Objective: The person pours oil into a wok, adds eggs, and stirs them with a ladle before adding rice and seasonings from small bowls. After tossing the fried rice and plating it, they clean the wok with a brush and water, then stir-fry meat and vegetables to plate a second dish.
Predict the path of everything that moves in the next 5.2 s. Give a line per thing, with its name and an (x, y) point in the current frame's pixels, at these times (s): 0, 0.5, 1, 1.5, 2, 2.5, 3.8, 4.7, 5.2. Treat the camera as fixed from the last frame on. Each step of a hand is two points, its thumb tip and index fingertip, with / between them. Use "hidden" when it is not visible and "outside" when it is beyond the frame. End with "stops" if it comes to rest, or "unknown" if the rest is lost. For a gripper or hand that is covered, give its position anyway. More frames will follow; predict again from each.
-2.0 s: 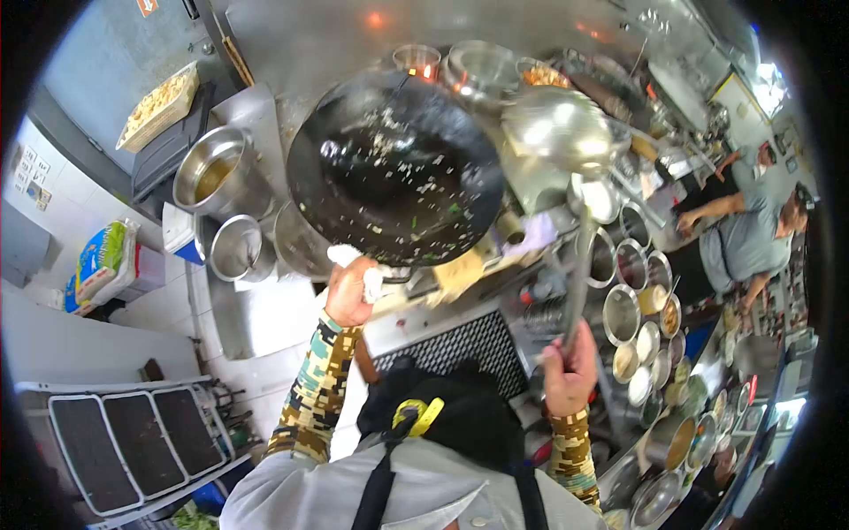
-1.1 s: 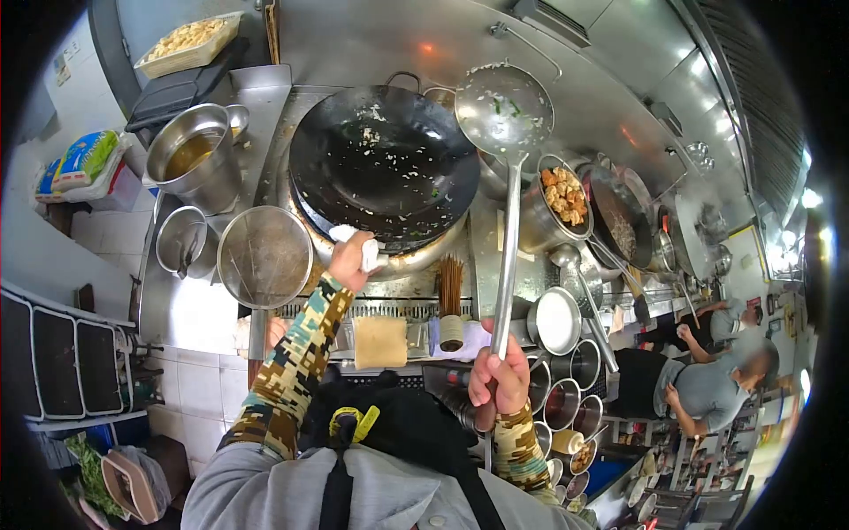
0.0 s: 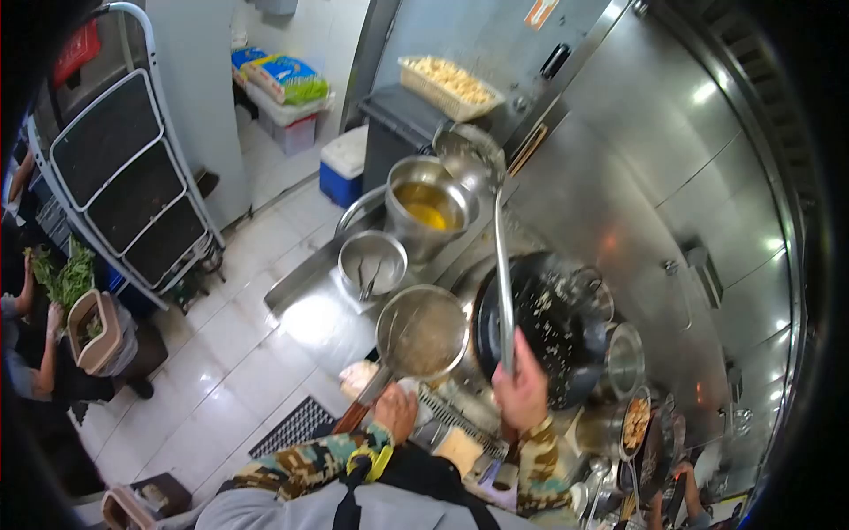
long steel ladle with wooden grip: (500, 245) (503, 351) (501, 374) (491, 235) (488, 245) (593, 344) outside hidden hidden
white cloth: (409, 395) (412, 393) (411, 393) (409, 397) (410, 401) (416, 406) (407, 421) stops
left hand: (410, 406)/(410, 391) (412, 411)/(413, 394) (412, 413)/(415, 395) (409, 415)/(414, 398) (409, 414)/(412, 397) (409, 422)/(418, 405) outside unknown
right hand: (500, 374)/(515, 337) (515, 436)/(523, 422) (514, 442)/(528, 425) (502, 290)/(499, 260) (518, 279)/(504, 268) (603, 367)/(597, 359) outside unknown

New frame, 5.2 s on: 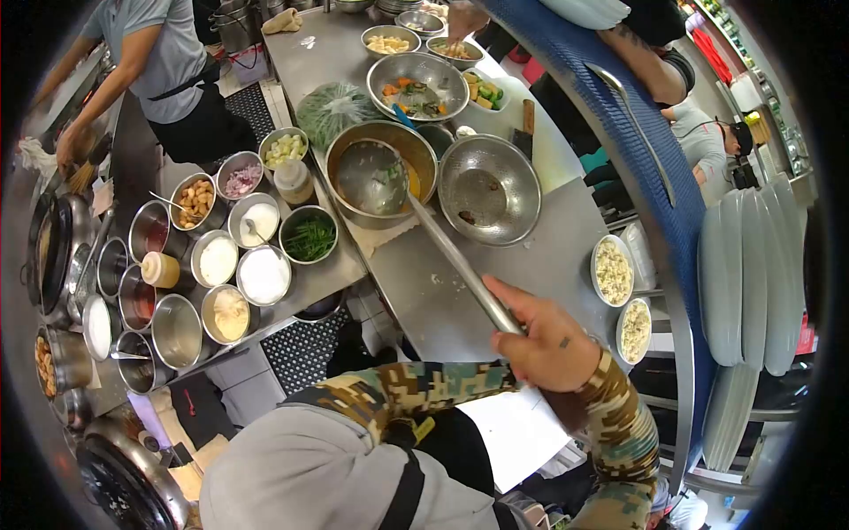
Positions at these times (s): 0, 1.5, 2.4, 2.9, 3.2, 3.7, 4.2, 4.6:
long steel ladle with wooden grip: (444, 245) (407, 220) (207, 508) outside (115, 501) (118, 510) (134, 495) (134, 495)
steel bowl for rice and shredded vegetables: hidden (257, 227) outside outside outside outside outside (138, 434)
small steel seasoning spoon: (255, 232) (255, 232) hidden hidden hidden hidden hidden (272, 238)
left hand: (542, 364)/(537, 361) (293, 284)/(291, 290) (209, 394)/(212, 393) outside outside outside outside (156, 472)/(151, 453)
right hand: (503, 340)/(492, 286) (496, 282)/(474, 253) outside/(293, 512) (117, 526)/(116, 518) (122, 500)/(120, 497) (132, 493)/(121, 496) (148, 436)/(143, 430) (266, 263)/(292, 256)

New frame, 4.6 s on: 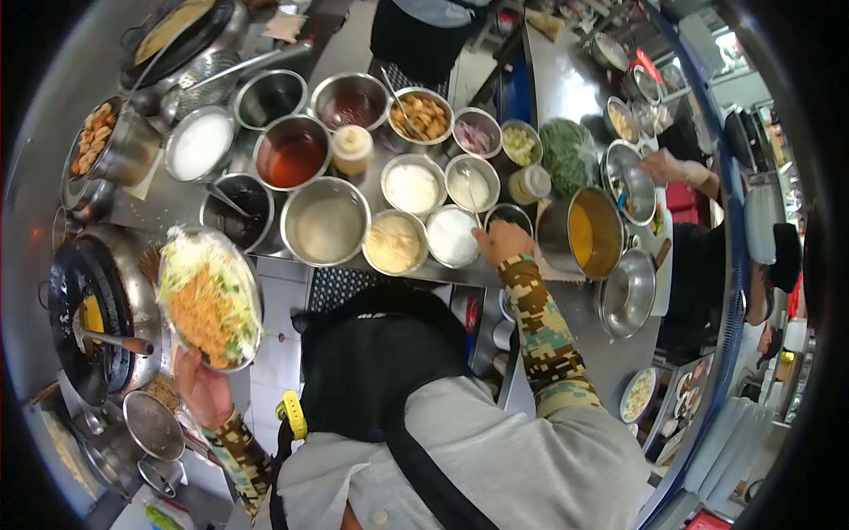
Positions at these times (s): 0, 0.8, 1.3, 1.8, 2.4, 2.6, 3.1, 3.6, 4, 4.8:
long steel ladle with wooden grip: (111, 339) (111, 339) (111, 339) (111, 339) (111, 339) (111, 339) (111, 339) (111, 339) (111, 339) (60, 328)
steel bowl for rice and shredded vegetables: (210, 299) (341, 256) (358, 268) (368, 268) (353, 283) (308, 317) (306, 327) (338, 313) (258, 336) (147, 405)
small steel seasoning spoon: (474, 208) (509, 177) (507, 177) (502, 192) (470, 226) (427, 238) (416, 250) (420, 278) (423, 252) hidden
left hand: (193, 353)/(195, 324) (317, 300)/(318, 275) (331, 311)/(334, 302) (339, 306)/(342, 307) (324, 324)/(326, 325) (289, 363)/(289, 360) (293, 372)/(293, 372) (318, 357)/(319, 359) (252, 390)/(251, 388) (157, 427)/(158, 429)
right hand: (477, 230)/(495, 240) (522, 170)/(510, 177) (507, 185)/(505, 187) (531, 196)/(522, 204) (483, 217)/(479, 222) (436, 230)/(441, 236) (433, 240)/(434, 247) (465, 251)/(462, 260) (419, 211)/(421, 187) (92, 327)/(80, 313)

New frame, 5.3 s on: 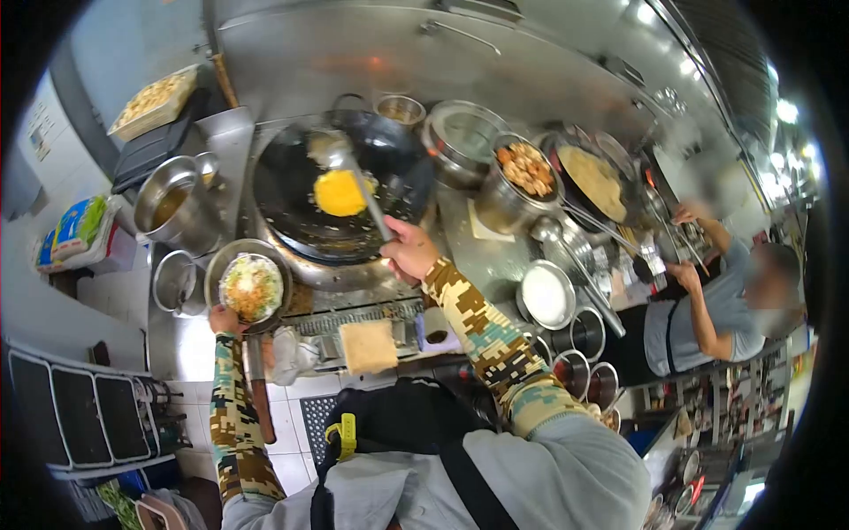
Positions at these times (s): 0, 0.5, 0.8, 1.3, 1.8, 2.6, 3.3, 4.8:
long steel ladle with wooden grip: (362, 189) (396, 218) (391, 226) (396, 230) (373, 195) (372, 187) (391, 234) (368, 200)
left hand: (229, 305)/(226, 302) (360, 276)/(360, 248) (351, 294)/(351, 262) (327, 377)/(322, 361) (361, 376)/(360, 360) (355, 373)/(356, 360) (318, 383)/(318, 370) (228, 318)/(230, 320)
right hand: (382, 250)/(385, 218) (431, 281)/(420, 248) (411, 296)/(401, 259) (434, 295)/(424, 254) (381, 255)/(387, 224) (390, 243)/(389, 210) (444, 293)/(436, 263) (398, 253)/(402, 222)

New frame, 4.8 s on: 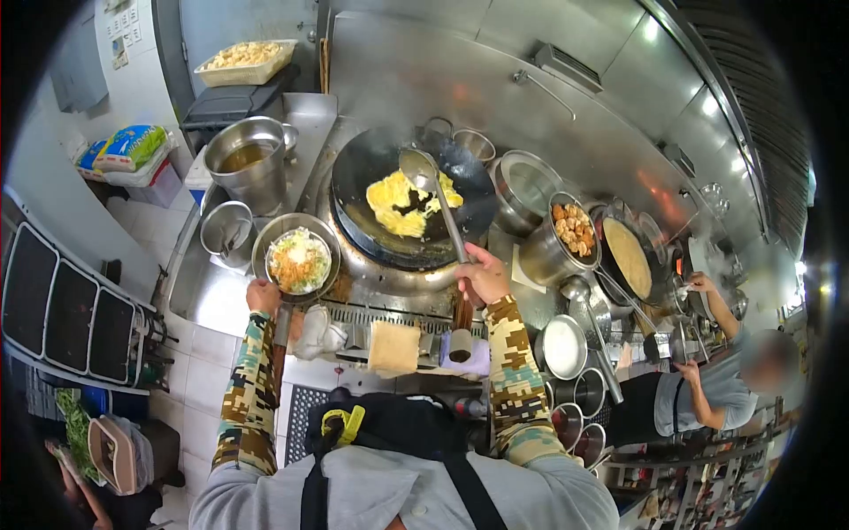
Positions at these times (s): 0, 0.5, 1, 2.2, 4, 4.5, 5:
long steel ladle with wooden grip: (446, 215) (447, 240) (456, 222) (450, 249) hidden (432, 255) (432, 255)
steel bowl for rice and shredded vegetables: (297, 261) (298, 260) (300, 259) (339, 199) (431, 130) outside outside
left hand: (269, 279)/(270, 283) (273, 281)/(272, 282) (281, 274)/(279, 277) (293, 222)/(297, 224) (371, 155)/(373, 151) (471, 513)/(469, 511) outside
right hand: (458, 268)/(466, 243) (486, 293)/(479, 270) (462, 285)/(467, 259) (493, 318)/(490, 287) (438, 311)/(449, 293) outside/(400, 528) outside

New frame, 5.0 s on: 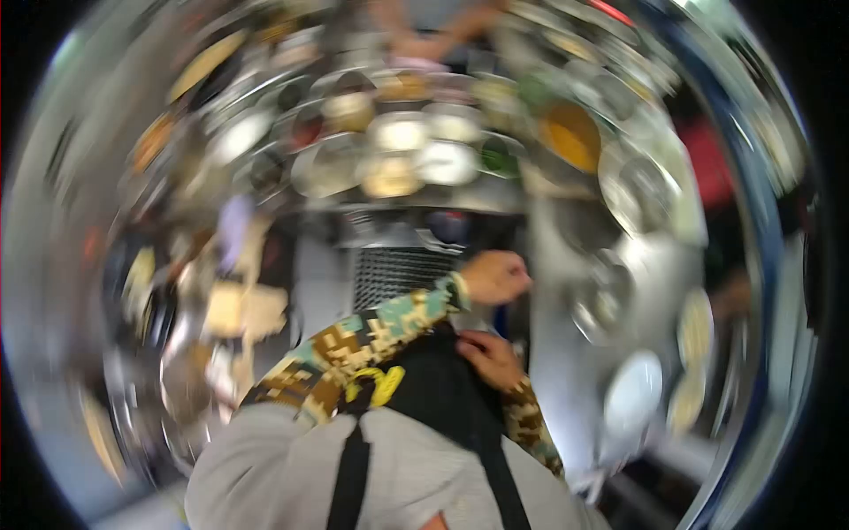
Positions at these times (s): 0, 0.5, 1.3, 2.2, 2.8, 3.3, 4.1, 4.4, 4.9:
large black wok: (139, 291) (139, 291) (139, 291) (141, 293) (149, 301) (140, 293) (140, 297) (143, 291) (156, 304)
long steel ladle with wooden grip: (153, 282) (153, 282) (113, 272) (100, 270) (91, 265) (108, 288) (103, 293) (112, 275) (98, 273)
white cloth: (206, 366) (208, 366) (165, 356) (162, 320) (170, 315) (158, 315) (157, 313) (166, 309) (192, 328)
left hand: (520, 283)/(511, 278) (205, 364)/(193, 368) (152, 354)/(158, 344) (153, 309)/(160, 307) (167, 311)/(167, 307) (151, 310)/(153, 306) (148, 309)/(152, 305) (159, 305)/(163, 301) (173, 314)/(178, 310)
right hand: (460, 348)/(458, 335) (168, 294)/(152, 284) (81, 225)/(91, 245) (51, 271)/(54, 268) (23, 274)/(27, 276) (43, 290)/(47, 288) (50, 296)/(55, 296) (57, 267)/(59, 267) (31, 267)/(30, 267)

